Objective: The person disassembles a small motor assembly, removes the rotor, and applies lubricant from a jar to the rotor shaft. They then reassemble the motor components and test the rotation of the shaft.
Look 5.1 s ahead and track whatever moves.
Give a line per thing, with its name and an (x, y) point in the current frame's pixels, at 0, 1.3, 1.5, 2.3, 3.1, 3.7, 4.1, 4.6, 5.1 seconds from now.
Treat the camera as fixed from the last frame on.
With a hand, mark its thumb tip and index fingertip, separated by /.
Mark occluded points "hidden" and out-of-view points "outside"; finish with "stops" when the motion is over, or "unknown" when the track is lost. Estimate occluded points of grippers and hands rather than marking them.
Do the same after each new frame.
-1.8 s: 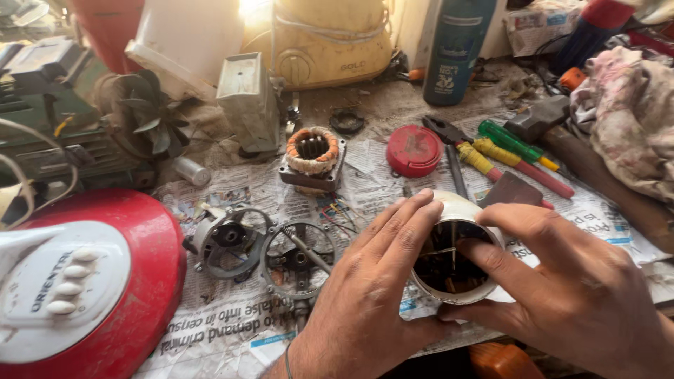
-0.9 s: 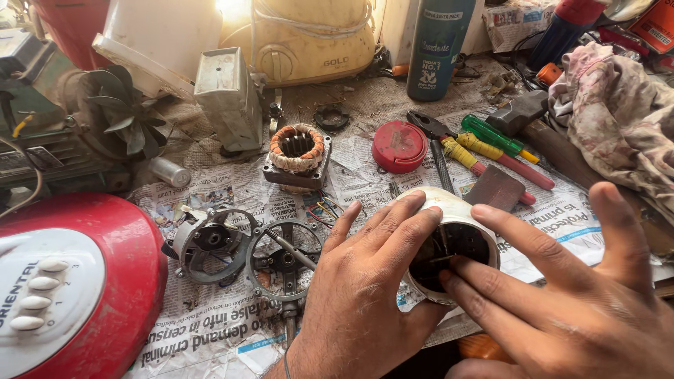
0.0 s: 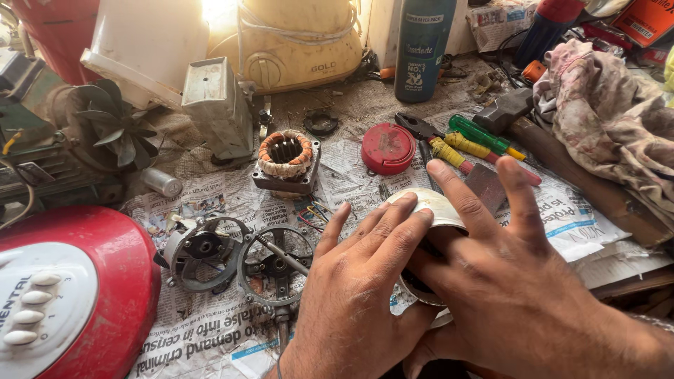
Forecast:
white plastic jar: (432, 232) (441, 251) (442, 250) (395, 242) (395, 248) (398, 253) stops
left hand: (420, 308)/(425, 218) (429, 314)/(428, 220) (441, 306)/(421, 216) (399, 288)/(368, 198) (381, 308)/(378, 221) (386, 315)/(386, 222) (380, 312)/(391, 221) (385, 307)/(385, 217) (389, 305)/(390, 218)
right hand: (408, 353)/(413, 255) (533, 268)/(503, 248) (478, 316)/(491, 248) (438, 297)/(450, 204) (424, 376)/(421, 307) (416, 367)/(447, 267) (392, 368)/(428, 261) (399, 350)/(408, 281) (394, 359)/(399, 278)

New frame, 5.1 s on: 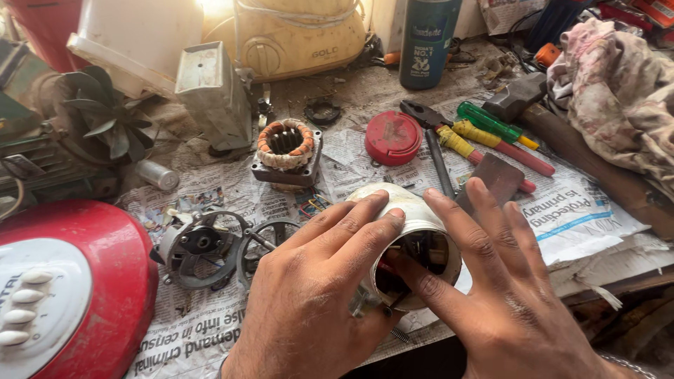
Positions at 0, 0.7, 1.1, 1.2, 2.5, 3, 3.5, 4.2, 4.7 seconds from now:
white plastic jar: (410, 246) (412, 248) (405, 245) (406, 244) (358, 62) stops
red jar lid: (393, 138) (393, 138) (393, 138) (393, 138) (393, 138) (383, 134) (397, 112) stops
motor rotor with shaft: (263, 241) (263, 241) (263, 241) (263, 241) (344, 297) (347, 296) (346, 297) (373, 296) (396, 304)
left hand: (396, 304)/(397, 212) (388, 309)/(407, 218) (387, 310)/(393, 210) (384, 315)/(392, 210) (349, 333)/(316, 287) (348, 332)/(316, 287) (348, 338)/(315, 284) (316, 313)/(293, 282) (356, 314)/(358, 293)
right hand: (400, 359)/(406, 274) (385, 359)/(454, 262) outside/(451, 262) (408, 378)/(448, 254) (356, 45)/(381, 26) (390, 164)/(396, 111) (394, 174)/(396, 152) (368, 323)/(389, 269) (377, 335)/(420, 279)

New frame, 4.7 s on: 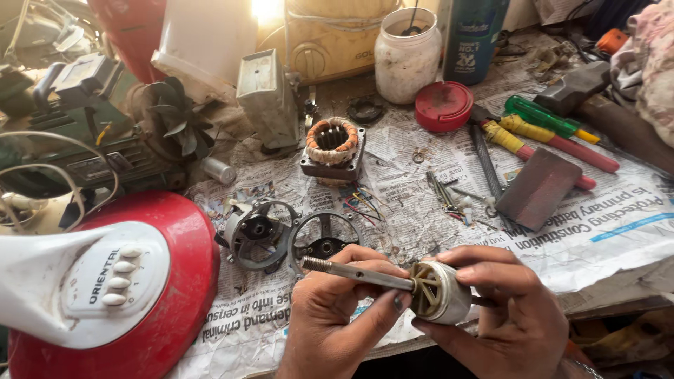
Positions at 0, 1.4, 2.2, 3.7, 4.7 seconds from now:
motor rotor with shaft: (440, 293) (397, 298) stops
left hand: (400, 301)/(402, 281) (406, 336)/(378, 268) stops
right hand: (421, 324)/(465, 270) (434, 310)/(432, 275) (431, 307)/(429, 279) (427, 300)/(420, 274) (428, 301)/(423, 276)

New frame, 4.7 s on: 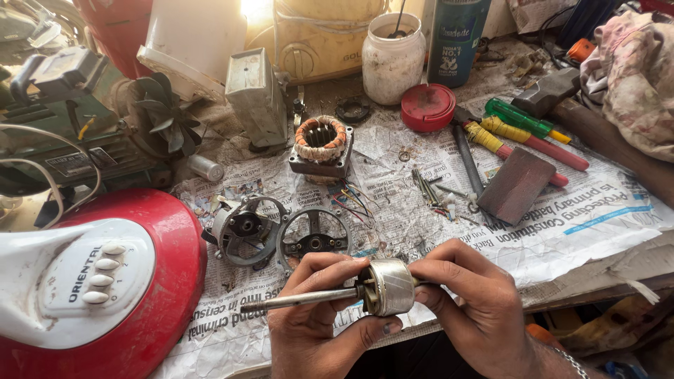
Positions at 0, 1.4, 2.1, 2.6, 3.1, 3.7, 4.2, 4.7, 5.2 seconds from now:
motor rotor with shaft: (386, 287) (405, 298) (415, 293) (413, 298) stops
left hand: (394, 325)/(369, 263) (384, 325)/(348, 248) (385, 321)/(338, 236) (389, 333)/(339, 233) (393, 332)/(331, 231) (391, 323)/(332, 228) (391, 321)/(336, 229) (388, 328)/(334, 234) (390, 320)/(328, 228)
right hand: (414, 292)/(409, 268) (403, 336)/(410, 261) (426, 336)/(415, 258) (417, 343)/(416, 262) (417, 347)/(419, 264) (416, 345)/(421, 263) stops

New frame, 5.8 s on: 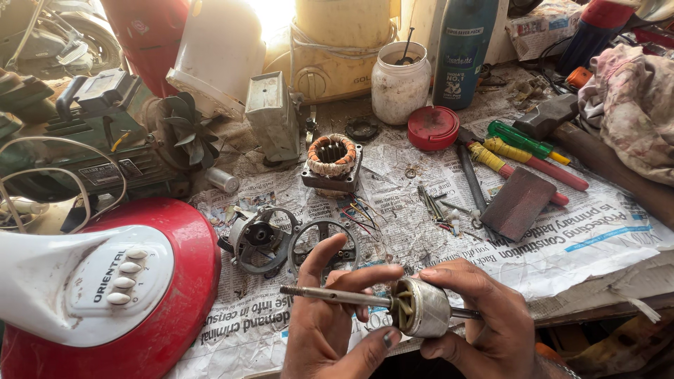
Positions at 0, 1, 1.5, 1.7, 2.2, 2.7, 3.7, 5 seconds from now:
motor rotor with shaft: (421, 307) (419, 309) (418, 311) (416, 315) (420, 319) (413, 314) (439, 269) (419, 283)
grey metal motor end housing: (322, 251) (322, 251) (322, 251) (322, 251) (322, 251) (322, 251) (323, 255) (300, 247)
left hand: (394, 333)/(341, 242) (400, 330)/(344, 239) (380, 317)/(332, 245) (381, 323)/(336, 248) (383, 333)/(341, 259) (376, 323)/(327, 250) (349, 286)/(273, 238) (321, 268)/(269, 234)
right hand: (424, 349)/(428, 272) (424, 353)/(428, 274) (421, 355)/(426, 276) (423, 361)/(423, 280) (437, 364)/(418, 282) (419, 356)/(420, 280) (442, 298)/(454, 245) (420, 319)/(435, 261)

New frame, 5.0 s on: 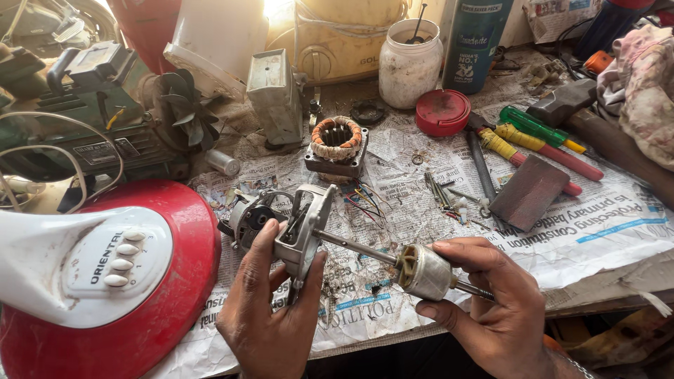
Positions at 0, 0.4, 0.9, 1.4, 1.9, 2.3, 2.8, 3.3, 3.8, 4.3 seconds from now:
motor rotor with shaft: (424, 272) (419, 270) (418, 272) (425, 277) (434, 301) (393, 252) (400, 257) (405, 258) (411, 255) (415, 261)
grey metal motor end housing: (303, 232) (327, 240) (408, 273) (413, 280) (403, 306) (361, 254) (371, 265) (375, 265) (384, 271) (392, 280)
left hand: (324, 254)/(271, 218) (339, 265)/(302, 228) (388, 307)/(391, 269) (401, 319)/(360, 262) (420, 376)/(390, 237) (390, 310)/(353, 209) (409, 325)/(361, 206) (409, 326)/(371, 208) (424, 338)/(362, 217) (436, 340)/(362, 224)
right hand: (424, 308)/(442, 249) (418, 298)/(441, 255) (423, 303)/(445, 256) (437, 313)/(453, 255) (461, 331)/(426, 264) (412, 291)/(405, 192) (419, 293)/(415, 182) (423, 295)/(418, 188) (449, 318)/(428, 216) (450, 315)/(439, 226)

